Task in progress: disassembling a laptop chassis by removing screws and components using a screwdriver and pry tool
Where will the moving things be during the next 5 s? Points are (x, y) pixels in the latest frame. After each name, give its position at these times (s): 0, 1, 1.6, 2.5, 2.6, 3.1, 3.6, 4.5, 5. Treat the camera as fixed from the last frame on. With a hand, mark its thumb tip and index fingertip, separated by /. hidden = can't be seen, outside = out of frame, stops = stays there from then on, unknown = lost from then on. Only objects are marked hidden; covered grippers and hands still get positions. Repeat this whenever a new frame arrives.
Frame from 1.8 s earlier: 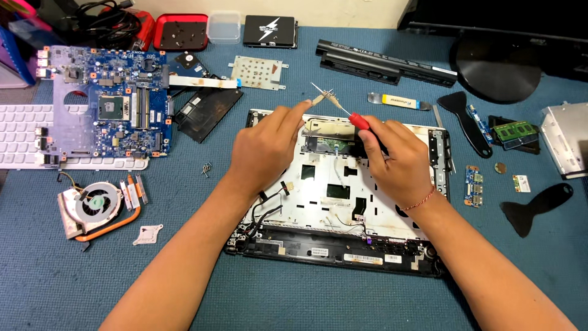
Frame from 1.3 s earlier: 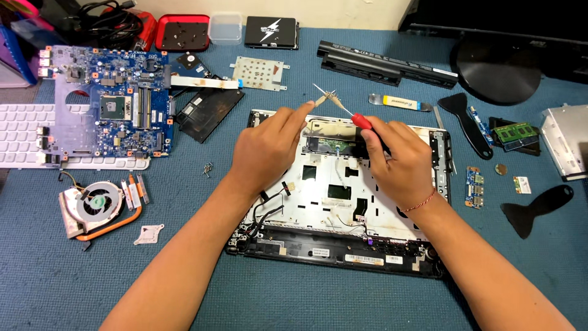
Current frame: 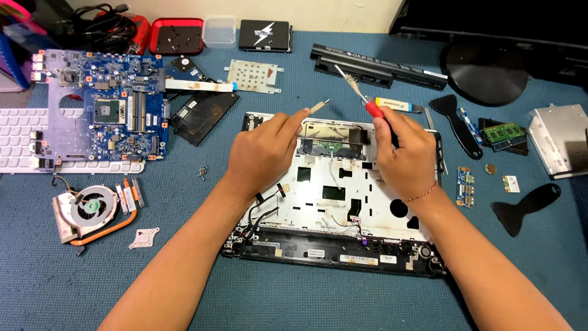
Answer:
red and black screwdriver: (376, 111) (361, 121) (360, 122) (358, 122) (358, 123) (359, 122) (363, 121) (364, 120) (367, 117)
bunch of small screws: (350, 80) (332, 94) (330, 95) (327, 95) (327, 96) (328, 97) (331, 94) (335, 94) (339, 87)
right hand: (377, 117)/(375, 107) (363, 127)/(361, 118) (361, 128)/(359, 119) (360, 129)/(357, 121) (360, 129)/(357, 121) (358, 128)/(357, 119) (362, 127)/(363, 118) (365, 124)/(364, 117) (370, 124)/(368, 115)

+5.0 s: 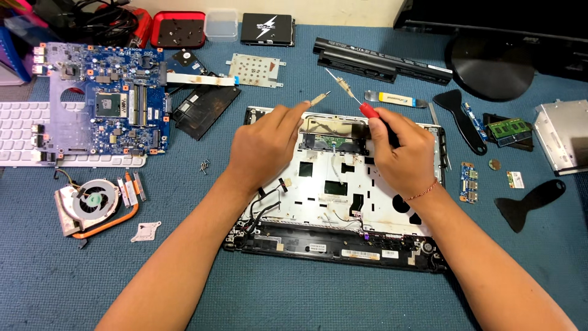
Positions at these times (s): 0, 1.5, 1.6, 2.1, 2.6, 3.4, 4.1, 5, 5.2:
red and black screwdriver: (370, 112) (363, 118) stops
bunch of small screws: (342, 82) (333, 94) stops
left hand: (299, 120)/(306, 105) (293, 115)/(296, 101) stops
right hand: (373, 120)/(372, 111) (363, 125)/(362, 117) (363, 125)/(361, 116) (364, 123)/(362, 115) (363, 125)/(360, 117) (362, 124)/(360, 116) (363, 123)/(361, 116) (376, 123)/(366, 117) (376, 122)/(370, 118)

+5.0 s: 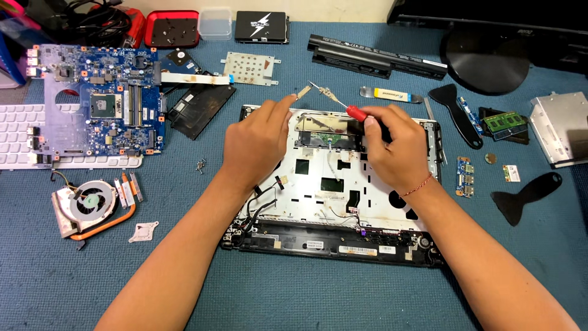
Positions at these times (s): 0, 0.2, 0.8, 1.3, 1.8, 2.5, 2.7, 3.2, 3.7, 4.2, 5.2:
red and black screwdriver: (357, 114) (359, 113) (364, 104) (366, 100) (381, 88) (386, 84) (373, 94) (344, 129) stops
yellow and black screwdriver: (293, 100) (293, 100) (290, 101) hidden (125, 129) (142, 161) (114, 195) stops
bunch of small screws: (325, 91) (326, 93) (334, 79) (338, 73) (364, 53) (363, 44) (341, 65) (302, 114) hidden hidden hidden
left hand: (289, 112)/(292, 98) (289, 112)/(292, 99) (288, 112)/(292, 96) (268, 101)/(277, 77) (230, 95)/(234, 70) (223, 105)/(230, 90) (227, 101)/(233, 84) (285, 118)/(289, 103) (290, 115)/(299, 107) (296, 119)/(298, 116) (296, 123)/(304, 108)
right hand: (370, 119)/(360, 113) (370, 119)/(365, 114) (374, 111)/(371, 105) (374, 113)/(374, 105) (385, 105)/(385, 96) (392, 101)/(390, 92) (379, 108)/(380, 95) (358, 131)/(346, 130) stops

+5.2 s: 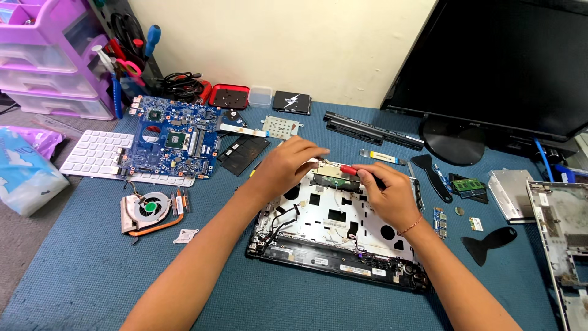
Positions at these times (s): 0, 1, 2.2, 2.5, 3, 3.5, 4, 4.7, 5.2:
left hand: (319, 163)/(325, 154) (319, 163)/(318, 161) (315, 161)/(314, 161) (308, 150)/(307, 153) (311, 160)/(309, 159) (310, 159)/(312, 157) (307, 150)/(313, 148) (310, 152)/(313, 150) (312, 157)/(315, 154)
right hand: (360, 171)/(351, 169) (356, 172)/(346, 172) (350, 178)/(342, 175) (354, 174)/(346, 173) stops

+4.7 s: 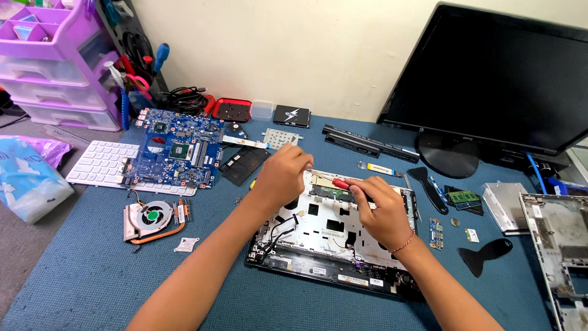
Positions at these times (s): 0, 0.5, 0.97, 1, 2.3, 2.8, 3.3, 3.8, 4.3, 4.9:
red and black screwdriver: (342, 184) (340, 185) (344, 183) (344, 183) (360, 194) (361, 200) stops
left hand: (309, 164)/(311, 162) (310, 169)/(313, 166) (311, 165)/(310, 163) (311, 164)/(309, 163) (217, 204)/(219, 201) (200, 191)/(206, 189) (193, 209)/(195, 207) (197, 210)/(197, 211) (179, 195)/(178, 199) (212, 203)/(211, 206)
right hand: (353, 186)/(345, 183) (351, 187)/(343, 185) (357, 183)/(347, 181) (357, 183)/(347, 180) (373, 196)/(367, 190) (373, 201)/(368, 194) (370, 202)/(365, 197) stops

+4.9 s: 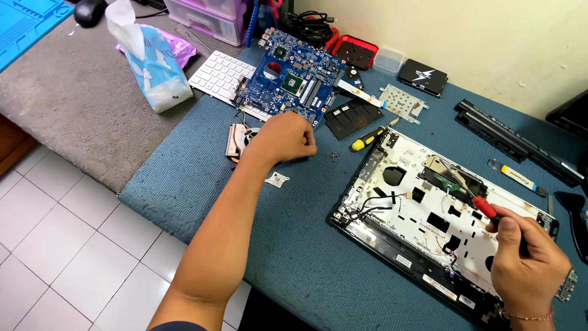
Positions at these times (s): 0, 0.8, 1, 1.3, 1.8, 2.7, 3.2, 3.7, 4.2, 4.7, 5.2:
red and black screwdriver: (486, 208) (512, 205) (550, 211) (530, 219) (579, 235) outside outside outside outside outside outside
left hand: (309, 148)/(308, 152) (379, 157)/(374, 134) (413, 200)/(416, 164) (404, 175)/(401, 151) (408, 182)/(410, 163) (386, 237)/(405, 224) (434, 226)/(449, 199) outside outside (530, 328)/(521, 323) (525, 329)/(520, 323)
right hand: (507, 214)/(496, 206) (521, 215)/(526, 208) (572, 224)/outside (555, 216)/(555, 219) outside outside outside outside outside outside outside

